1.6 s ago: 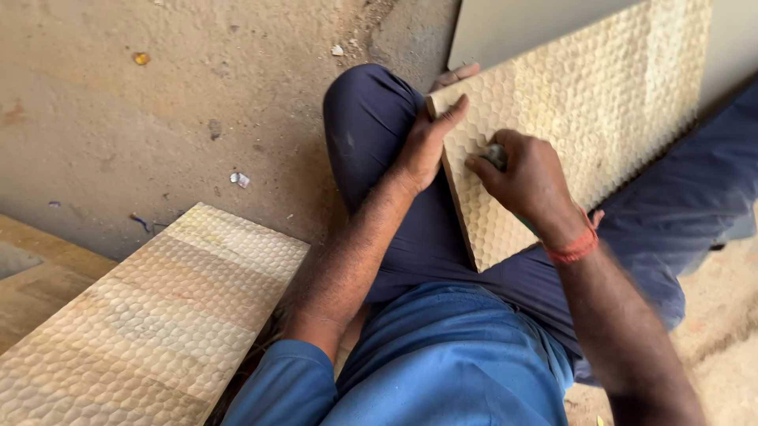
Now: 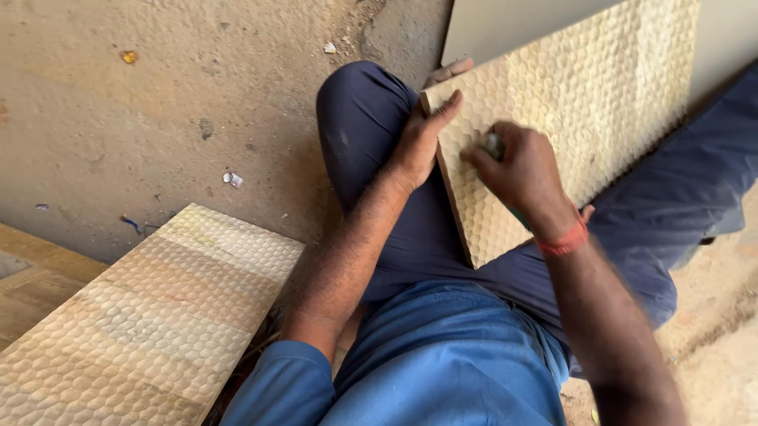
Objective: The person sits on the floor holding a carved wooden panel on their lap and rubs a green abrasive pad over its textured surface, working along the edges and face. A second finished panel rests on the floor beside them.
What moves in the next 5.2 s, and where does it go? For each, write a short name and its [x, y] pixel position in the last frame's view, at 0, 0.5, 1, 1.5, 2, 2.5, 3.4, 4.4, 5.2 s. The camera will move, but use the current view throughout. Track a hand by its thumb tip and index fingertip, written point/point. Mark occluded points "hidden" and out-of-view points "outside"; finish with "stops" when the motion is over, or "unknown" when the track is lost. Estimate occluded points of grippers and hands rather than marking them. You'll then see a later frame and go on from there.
green abrasive pad: [490, 144] [489, 149] [489, 144] [490, 145] [481, 147] [485, 150] [482, 140] [504, 180] [485, 151]
right hand: [467, 153]/[491, 152] [465, 157]/[486, 150] [467, 152]/[489, 144] [468, 154]/[490, 145] [466, 150]/[484, 143] [467, 156]/[488, 152] [467, 148]/[489, 145] [482, 185]/[490, 167] [465, 159]/[479, 151]

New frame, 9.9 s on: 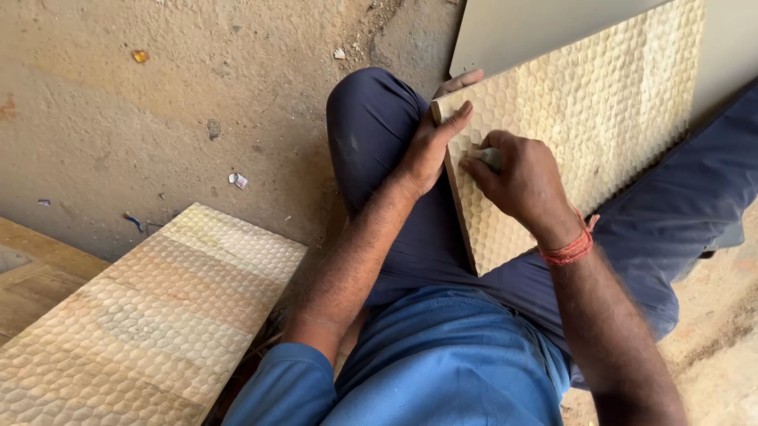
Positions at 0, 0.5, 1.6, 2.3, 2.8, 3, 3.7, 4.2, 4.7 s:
right hand: [465, 166]/[484, 153] [468, 155]/[486, 145] [469, 159]/[480, 144] [468, 164]/[481, 155] [466, 158]/[477, 149] [465, 161]/[479, 158] [462, 161]/[474, 149] [465, 170]/[470, 163] [466, 172]/[474, 161]

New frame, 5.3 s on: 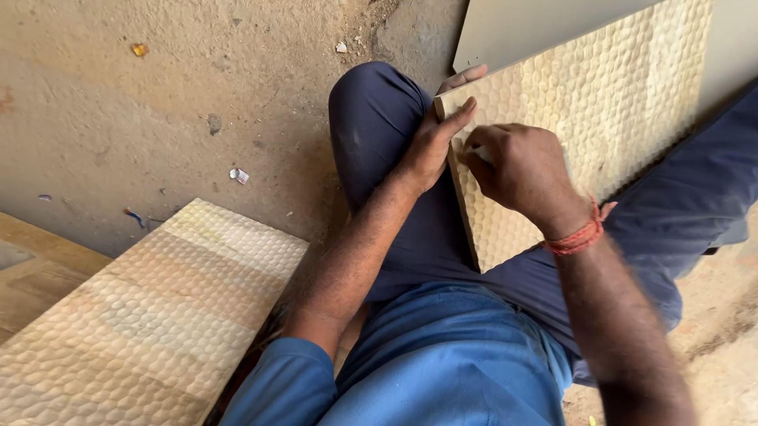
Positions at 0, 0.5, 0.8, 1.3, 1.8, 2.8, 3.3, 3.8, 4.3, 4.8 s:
green abrasive pad: [481, 153] [494, 176] [483, 201] [508, 161] [493, 139] [493, 135] [493, 138] [486, 132] [487, 141] [489, 132]
left hand: [472, 102]/[479, 70] [470, 100]/[478, 68] [472, 99]/[478, 66] [472, 100]/[479, 68] [466, 96]/[483, 68] [447, 89]/[489, 72] [439, 87]/[485, 74] [433, 87]/[479, 72] [439, 86]/[483, 71] [439, 89]/[483, 73]
right hand: [464, 158]/[475, 153] [472, 181]/[484, 165] [469, 206]/[480, 199] [483, 164]/[497, 153] [473, 149]/[484, 135] [476, 142]/[487, 137] [470, 143]/[484, 131] [467, 141]/[480, 131] [469, 149]/[485, 141] [470, 138]/[482, 126]

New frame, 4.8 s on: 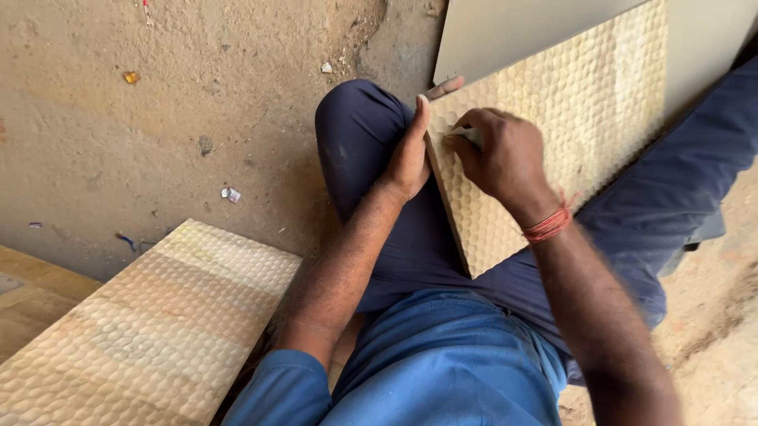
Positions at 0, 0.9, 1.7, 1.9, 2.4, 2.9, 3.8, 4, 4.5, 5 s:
green abrasive pad: [469, 135] [473, 139] [472, 144] [473, 141] [487, 143] [473, 139] [472, 148] stops
right hand: [451, 142]/[462, 130] [456, 147]/[469, 139] [458, 151]/[472, 145] [455, 149]/[470, 140] [467, 149]/[475, 139] [458, 147]/[469, 140] [456, 156]/[470, 149] [453, 149]/[467, 140] [454, 149]/[468, 138] [454, 154]/[467, 146]

